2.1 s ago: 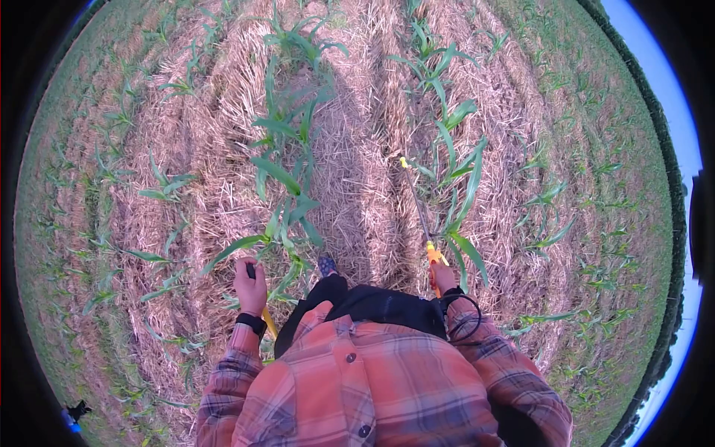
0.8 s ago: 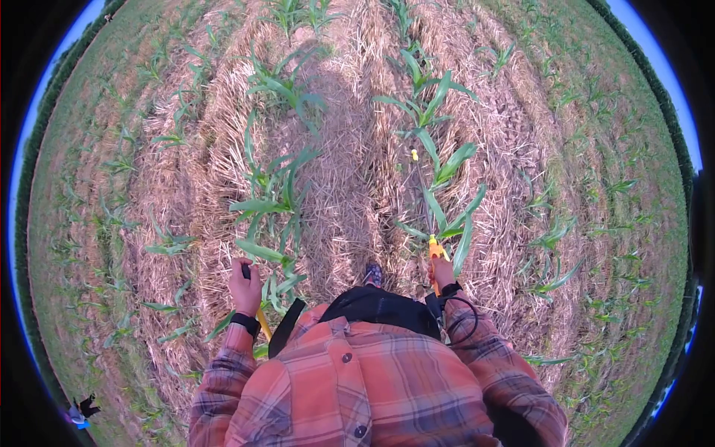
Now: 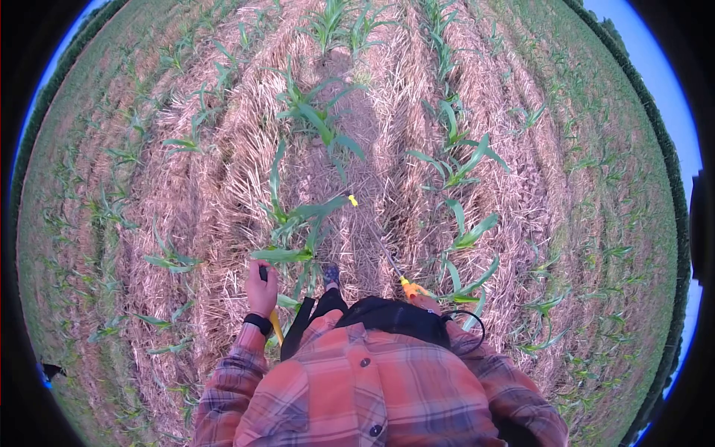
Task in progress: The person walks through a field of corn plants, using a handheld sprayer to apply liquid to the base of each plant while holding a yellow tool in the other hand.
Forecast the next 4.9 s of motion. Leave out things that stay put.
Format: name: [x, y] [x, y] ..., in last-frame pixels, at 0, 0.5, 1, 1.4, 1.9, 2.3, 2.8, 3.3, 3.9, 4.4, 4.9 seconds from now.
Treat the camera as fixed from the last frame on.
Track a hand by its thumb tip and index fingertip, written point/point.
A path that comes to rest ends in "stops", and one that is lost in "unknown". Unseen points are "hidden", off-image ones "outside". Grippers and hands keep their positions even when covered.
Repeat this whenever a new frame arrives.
spray wand with orange handle and yellow nozzle: [388, 255] [343, 229] [422, 187] [458, 173] [398, 122] [360, 91] [418, 88] [451, 85] [377, 48] [367, 39] [424, 34]
yellow pump lever with black grip: [273, 315] [219, 284] [278, 216] [291, 163] [299, 129] [276, 79] [314, 67] [329, 31] [322, 44] [321, 25] [351, 5]
left hand: [273, 270]/[268, 267] [219, 239]/[215, 238] [283, 176]/[281, 173] [293, 125]/[289, 122] [306, 105]/[303, 104] [281, 63]/[279, 61] [318, 52]/[317, 49] [331, 22]/[329, 21] [324, 34]/[321, 33] [321, 18]/[319, 17] outside
right hand: [412, 296]/[412, 304] [384, 267]/[387, 277] [428, 224]/[424, 231] [456, 201]/[452, 208] [417, 150]/[416, 160] [391, 113]/[391, 122] [423, 107]/[420, 114] [449, 101]/[445, 104] [399, 58]/[402, 67] [393, 48]/[395, 54] [431, 44]/[428, 48]

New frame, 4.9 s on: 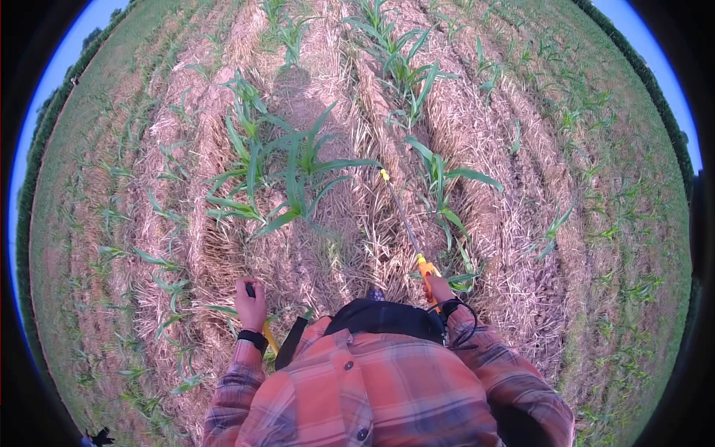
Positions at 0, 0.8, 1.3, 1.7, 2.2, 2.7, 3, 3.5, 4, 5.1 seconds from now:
spray wand with orange handle and yellow nozzle: [410, 235] [368, 169] [305, 150] [352, 122] [405, 99] [344, 77] [310, 82] [340, 56] [379, 36] [311, 13]
yellow pump lever with black grip: [265, 329] [231, 232] [223, 209] [242, 164] [255, 130] [254, 96] [254, 88] [266, 55] [271, 40] [263, 14]
left hand: [257, 285]/[253, 284] [231, 198]/[228, 196] [224, 175]/[220, 175] [243, 136]/[239, 133] [258, 109]/[255, 107] [259, 81]/[256, 80] [256, 74]/[254, 74] [265, 46]/[263, 45] [271, 33]/[269, 33] [262, 10]/[261, 10]
right hand: [427, 273]/[423, 283] [385, 199]/[384, 209] [340, 172]/[344, 184] [372, 147]/[370, 157] [410, 120]/[407, 128] [364, 88]/[363, 96] [343, 84]/[348, 94] [358, 65]/[359, 71] [384, 46]/[381, 51] [328, 16]/[328, 20]

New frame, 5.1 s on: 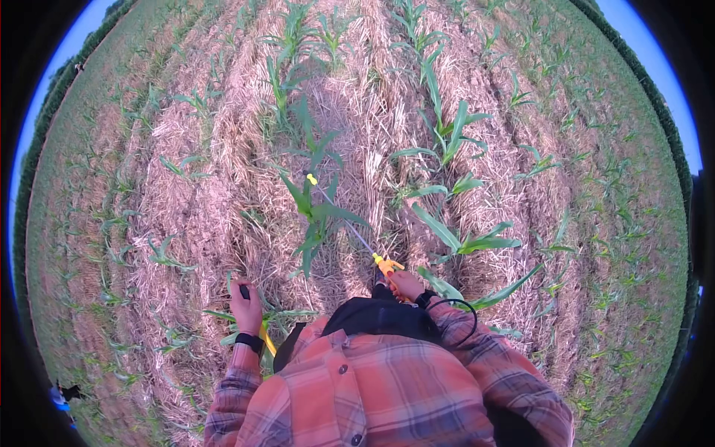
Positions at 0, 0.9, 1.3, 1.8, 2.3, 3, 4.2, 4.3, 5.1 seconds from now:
spray wand with orange handle and yellow nozzle: [355, 232] [451, 171] [383, 132] [339, 115] [411, 78] [400, 64] [372, 35] [386, 34] [372, 20]
yellow pump lever with black grip: [261, 330] [300, 229] [272, 181] [255, 121] [303, 94] [297, 32] [282, 24] [285, 10] [305, 14]
left hand: [252, 287]/[248, 285] [298, 189]/[294, 186] [271, 151]/[267, 148] [258, 107]/[249, 98] [304, 84]/[301, 78] [296, 25]/[291, 29] [285, 19]/[283, 21] [288, 6]/[286, 8] [305, 11]/[304, 12]
right hand: [390, 271]/[389, 281] [459, 202]/[454, 211] [405, 157]/[404, 168] [376, 127]/[380, 137] [422, 96]/[421, 102] [414, 76]/[413, 81] [381, 42]/[379, 46] [391, 42]/[389, 45] [379, 25]/[378, 28]

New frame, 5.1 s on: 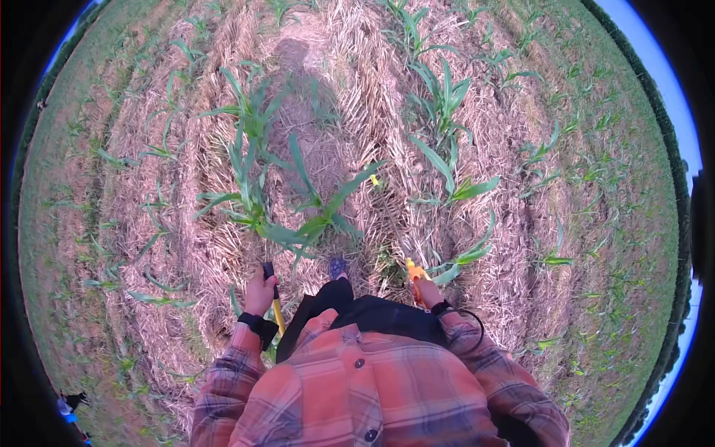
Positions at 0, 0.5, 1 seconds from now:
spray wand with orange handle and yellow nozzle: [400, 240] [334, 200] [417, 151]
yellow pump lever with black grip: [276, 302] [225, 268] [284, 189]
left hand: [271, 278]/[268, 273] [221, 238]/[221, 228] [284, 166]/[277, 163]
right hand: [416, 277]/[413, 288] [378, 231]/[381, 244] [430, 182]/[426, 191]

